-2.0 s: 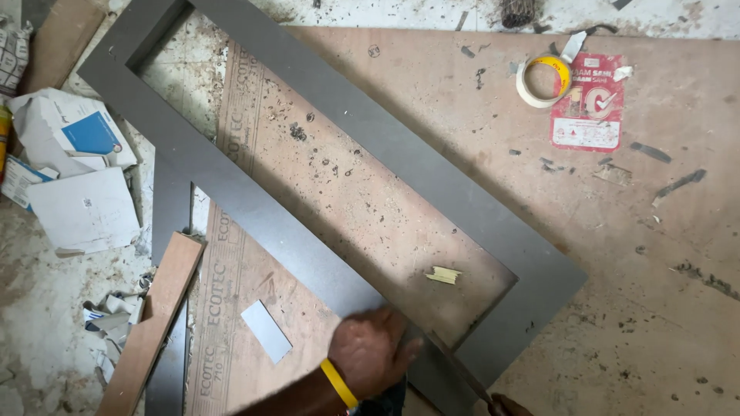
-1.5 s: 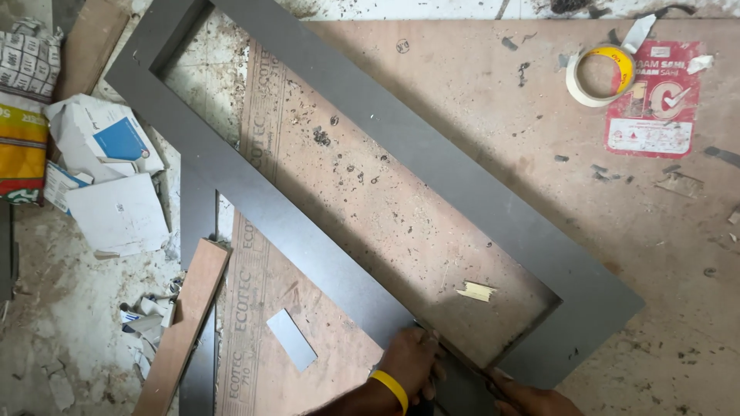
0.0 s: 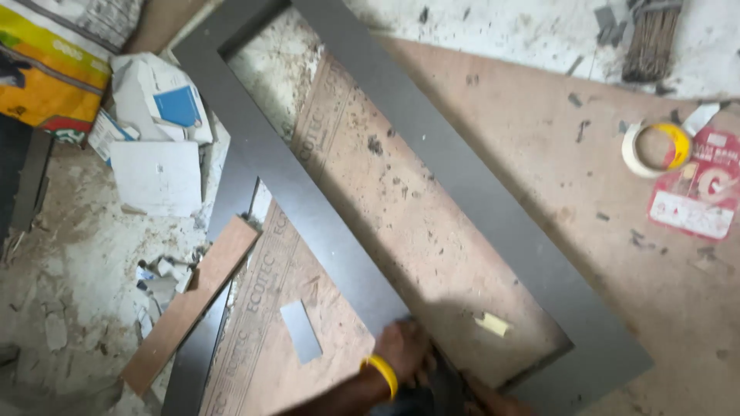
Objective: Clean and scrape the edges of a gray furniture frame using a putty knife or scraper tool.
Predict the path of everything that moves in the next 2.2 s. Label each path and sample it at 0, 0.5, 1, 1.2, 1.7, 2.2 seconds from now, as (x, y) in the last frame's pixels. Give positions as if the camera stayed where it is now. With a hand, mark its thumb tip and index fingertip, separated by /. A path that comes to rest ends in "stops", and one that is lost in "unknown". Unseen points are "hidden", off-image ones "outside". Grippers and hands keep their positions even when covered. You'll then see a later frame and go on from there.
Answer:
metal file scraper with handle: hidden hidden (463, 381) (469, 397) (464, 386) (457, 380)
gray rectangular furniture frame: (318, 225) (327, 236) (331, 242) (323, 235) (324, 236) (316, 234)
left hand: (425, 332)/(432, 346) (441, 348)/(447, 365) (427, 342)/(428, 354) (436, 348)/(442, 367) (427, 335)/(434, 356) (419, 338)/(415, 343)

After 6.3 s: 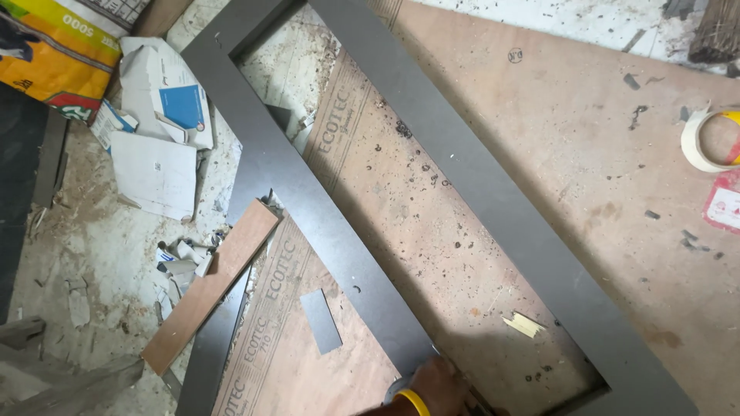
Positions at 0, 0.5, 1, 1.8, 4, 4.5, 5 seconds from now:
metal file scraper with handle: hidden hidden (454, 372) (452, 351) hidden hidden (482, 400)
gray rectangular furniture frame: (333, 237) (330, 240) (337, 236) (318, 233) (305, 243) (320, 262) (323, 246)
left hand: (455, 355)/(459, 374) (442, 342)/(446, 362) (432, 341)/(427, 341) (419, 336)/(414, 342) (381, 347)/(391, 331) (388, 348)/(394, 332) (400, 356)/(392, 354)

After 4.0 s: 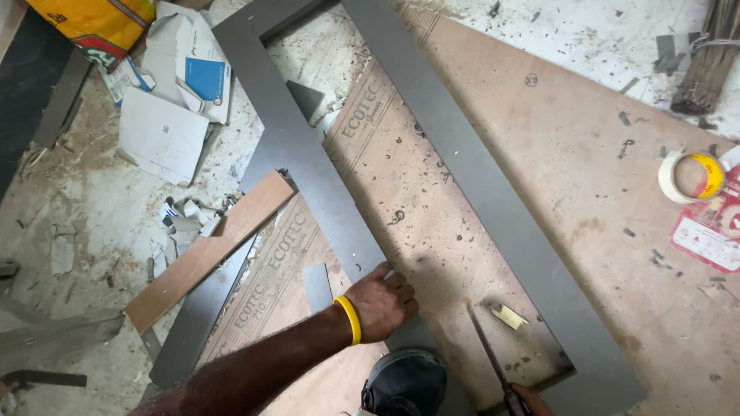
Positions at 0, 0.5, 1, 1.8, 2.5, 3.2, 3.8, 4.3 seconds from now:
metal file scraper with handle: hidden hidden (469, 382) (460, 362) (443, 328) (422, 280) (429, 261) hidden
gray rectangular furniture frame: (338, 214) (349, 233) (352, 220) (357, 225) (354, 226) (352, 219) (356, 229) (365, 238)
left hand: (393, 315)/(403, 304) (400, 318)/(406, 304) (409, 326)/(400, 325) (402, 321)/(396, 312) (398, 325)/(393, 312) (401, 327)/(393, 313) (404, 330)/(402, 314) (437, 346)/(437, 339)

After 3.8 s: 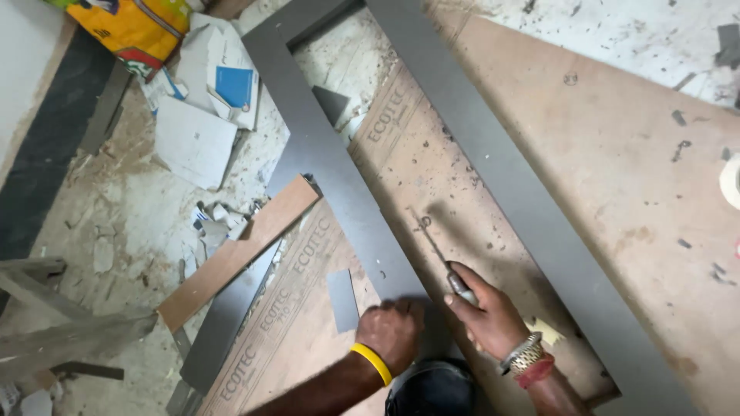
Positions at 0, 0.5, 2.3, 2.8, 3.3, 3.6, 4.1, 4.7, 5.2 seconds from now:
metal file scraper with handle: (442, 259) hidden hidden hidden hidden (460, 331) (463, 331) (458, 308) (441, 295)
gray rectangular furniture frame: (364, 225) (372, 235) (369, 239) (371, 248) (369, 244) (370, 239) (375, 240) (372, 227) (369, 224)
left hand: (416, 331)/(414, 314) (450, 349)/(450, 341) (405, 306)/(429, 294) (412, 354)/(443, 307) (450, 306)/(435, 325) (439, 290)/(431, 297) (445, 283)/(436, 296) (435, 266)/(428, 280) (427, 259)/(419, 274)

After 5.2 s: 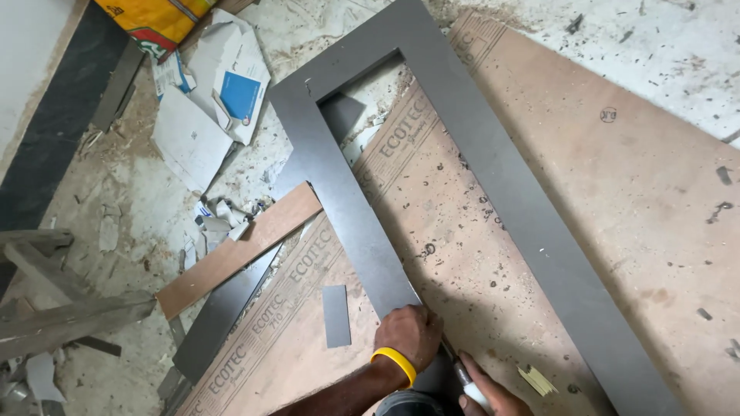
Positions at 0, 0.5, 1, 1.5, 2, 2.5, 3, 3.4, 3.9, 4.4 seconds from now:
metal file scraper with handle: (450, 350) (448, 339) (446, 361) (434, 323) (429, 314) (413, 308) (417, 306) (414, 307) (422, 308) (412, 293)
gray rectangular furniture frame: (382, 268) (378, 265) (375, 273) (367, 254) (369, 255) (359, 255) (358, 253) (351, 251) (357, 248) (356, 240)
left hand: (439, 318)/(428, 331) (432, 303)/(420, 320) (428, 311)/(417, 319) (419, 285)/(409, 302) (413, 281)/(402, 297) (403, 273)/(393, 286) (399, 269)/(387, 279) (396, 266)/(388, 285) (404, 269)/(391, 275) (384, 241)/(375, 254)
right hand: (461, 394)/(462, 350) (461, 380)/(461, 334) (446, 366)/(446, 319) (446, 358)/(443, 314) (437, 356)/(433, 312) (423, 336)/(413, 284) (412, 335)/(413, 290) (413, 326)/(414, 286) (426, 329)/(423, 287) (389, 276)/(390, 245)

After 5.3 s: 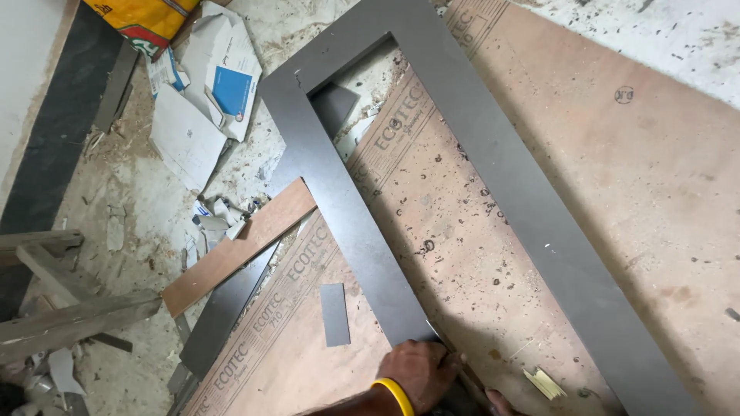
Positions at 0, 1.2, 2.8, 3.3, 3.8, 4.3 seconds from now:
metal file scraper with handle: (467, 374) (426, 280) hidden hidden outside (489, 341)
gray rectangular furniture frame: (376, 272) (364, 234) (367, 251) (398, 293) (404, 297) (409, 285)
left hand: (462, 357)/(439, 372) (407, 253)/(399, 268) (408, 314)/(405, 303) outside/(483, 400) (445, 381)/(439, 360) (440, 384)/(433, 362)
right hand: (490, 397)/(490, 360) (444, 331)/(440, 293) unknown

